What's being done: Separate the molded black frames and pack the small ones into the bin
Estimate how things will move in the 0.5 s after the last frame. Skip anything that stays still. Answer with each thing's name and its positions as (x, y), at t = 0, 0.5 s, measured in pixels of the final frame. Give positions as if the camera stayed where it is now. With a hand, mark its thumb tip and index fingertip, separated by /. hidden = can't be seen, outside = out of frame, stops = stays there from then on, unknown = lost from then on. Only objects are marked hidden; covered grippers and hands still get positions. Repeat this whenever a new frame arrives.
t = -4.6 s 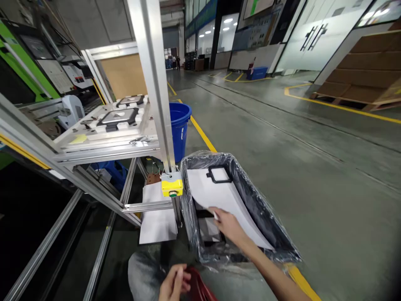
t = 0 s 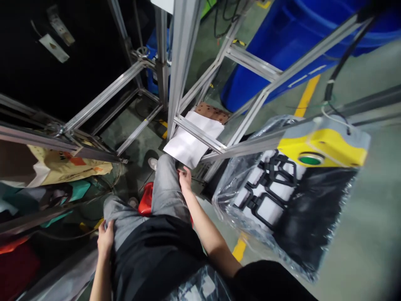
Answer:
right hand: (179, 166)/(180, 165) (191, 193)/(188, 191)

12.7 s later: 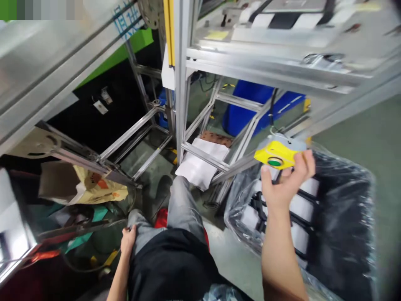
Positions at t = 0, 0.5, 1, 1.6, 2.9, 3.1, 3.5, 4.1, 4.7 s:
small black plastic frame: hidden (280, 212) (254, 204) (197, 188) (177, 213) (185, 212) (183, 200) (185, 195) (171, 191)
small black plastic frame: hidden (273, 210) (257, 201) (215, 177) (188, 214) (186, 216) (185, 203) (190, 200) (220, 174)
right hand: (270, 172)/(300, 160) (253, 217)/(255, 202) unknown

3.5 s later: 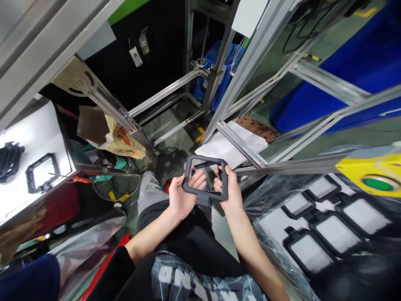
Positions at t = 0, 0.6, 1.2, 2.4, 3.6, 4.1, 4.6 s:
small black plastic frame: (206, 177) (210, 173) (198, 165) (202, 167) hidden hidden (204, 171)
small black plastic frame: (207, 181) (214, 180) (274, 164) hidden hidden hidden hidden
left hand: (185, 175)/(195, 167) (203, 188)/(203, 173) (180, 178)/(186, 167) (183, 176)/(187, 168) unknown
right hand: (225, 164)/(220, 169) (227, 171)/(220, 173) (260, 196)/(251, 170) unknown

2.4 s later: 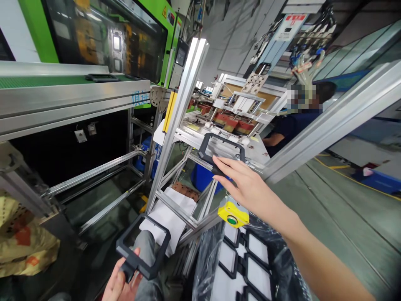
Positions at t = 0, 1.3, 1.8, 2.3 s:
small black plastic frame: (222, 152) (230, 138) (229, 133) (226, 130)
right hand: (216, 177)/(210, 157) (223, 153)/(219, 142) (221, 147)/(218, 136) (222, 132)/(219, 128)

